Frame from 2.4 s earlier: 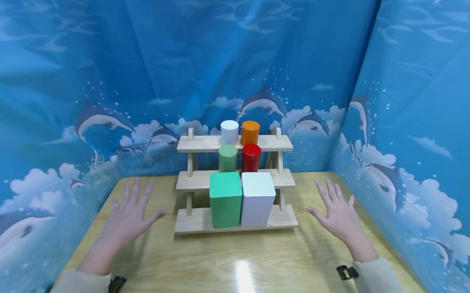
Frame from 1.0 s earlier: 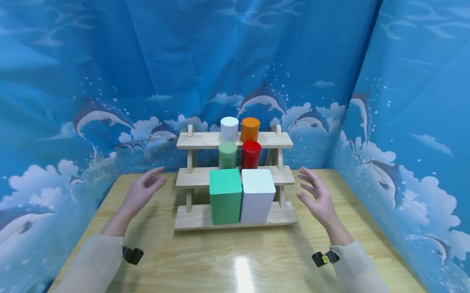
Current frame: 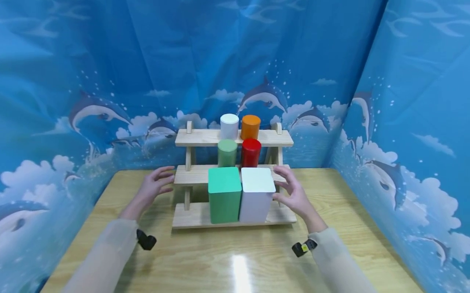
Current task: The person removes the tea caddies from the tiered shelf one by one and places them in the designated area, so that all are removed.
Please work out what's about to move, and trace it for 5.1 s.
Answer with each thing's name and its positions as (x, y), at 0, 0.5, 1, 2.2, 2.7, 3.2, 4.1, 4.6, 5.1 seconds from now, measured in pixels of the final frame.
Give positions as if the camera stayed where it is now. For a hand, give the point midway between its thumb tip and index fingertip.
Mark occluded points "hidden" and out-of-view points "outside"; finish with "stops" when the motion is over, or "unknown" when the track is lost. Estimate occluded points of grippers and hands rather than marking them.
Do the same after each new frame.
white square tea caddy: (257, 195) (257, 195) (258, 194) (271, 209) (265, 222) (247, 233) (216, 237) (199, 239) (190, 242)
right hand: (273, 181) (267, 182) (267, 185) (281, 204) (275, 217) (257, 227) (225, 236) (209, 238) (198, 243)

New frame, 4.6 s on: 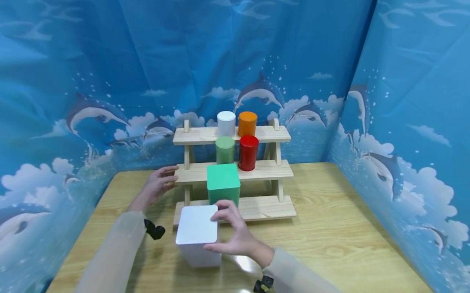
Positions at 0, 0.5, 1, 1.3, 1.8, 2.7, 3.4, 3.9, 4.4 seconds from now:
white square tea caddy: (199, 235) (190, 239) (188, 240) stops
right hand: (208, 234) (198, 239) (196, 240) (196, 242) (202, 235) (230, 212) (242, 192) (239, 185) (235, 181)

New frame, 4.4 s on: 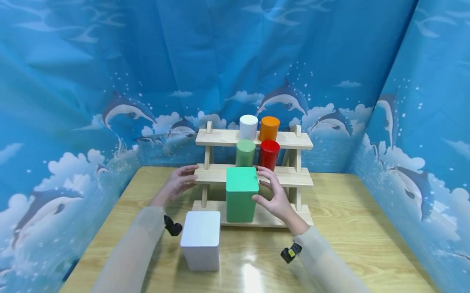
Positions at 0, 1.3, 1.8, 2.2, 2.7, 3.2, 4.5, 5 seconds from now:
green square tea caddy: (242, 194) (242, 194) (242, 197) (243, 201) (247, 205) (248, 212) (244, 233) (240, 235)
right hand: (255, 184) (246, 186) (246, 190) (248, 194) (252, 199) (253, 207) (249, 231) (245, 233)

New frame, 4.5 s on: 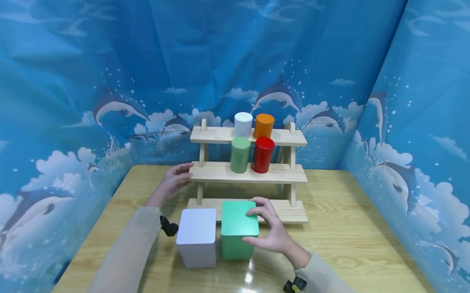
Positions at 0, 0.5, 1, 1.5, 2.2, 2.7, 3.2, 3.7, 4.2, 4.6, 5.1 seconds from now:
right hand: (245, 227) (241, 230) (242, 231) (245, 231) (255, 223) (262, 213) (268, 203) (267, 189) (268, 175) (271, 163) (268, 150)

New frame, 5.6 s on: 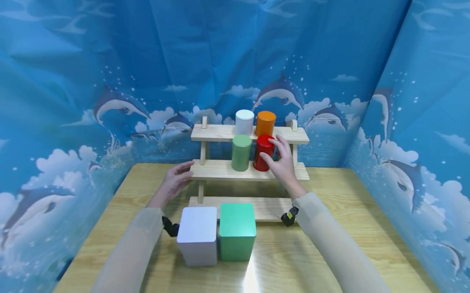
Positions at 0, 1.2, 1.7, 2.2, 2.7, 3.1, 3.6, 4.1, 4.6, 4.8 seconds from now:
red round tea caddy: (264, 153) (266, 154) (267, 157) (268, 160) (269, 167) (271, 172) (274, 182) (272, 194) (273, 208) (272, 212)
right hand: (264, 146) (264, 149) (267, 154) (268, 160) (270, 168) (273, 173) (276, 182) (276, 192) (277, 206) (275, 212)

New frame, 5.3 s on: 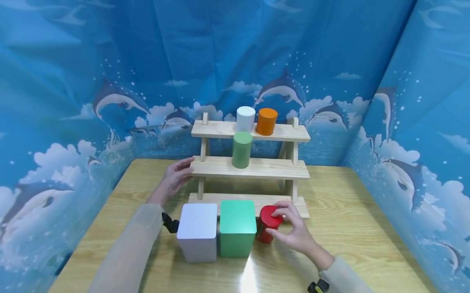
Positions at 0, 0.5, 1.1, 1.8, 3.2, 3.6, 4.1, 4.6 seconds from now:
right hand: (270, 223) (266, 232) (266, 234) (273, 218) (279, 186) (276, 179) (269, 168) (263, 157)

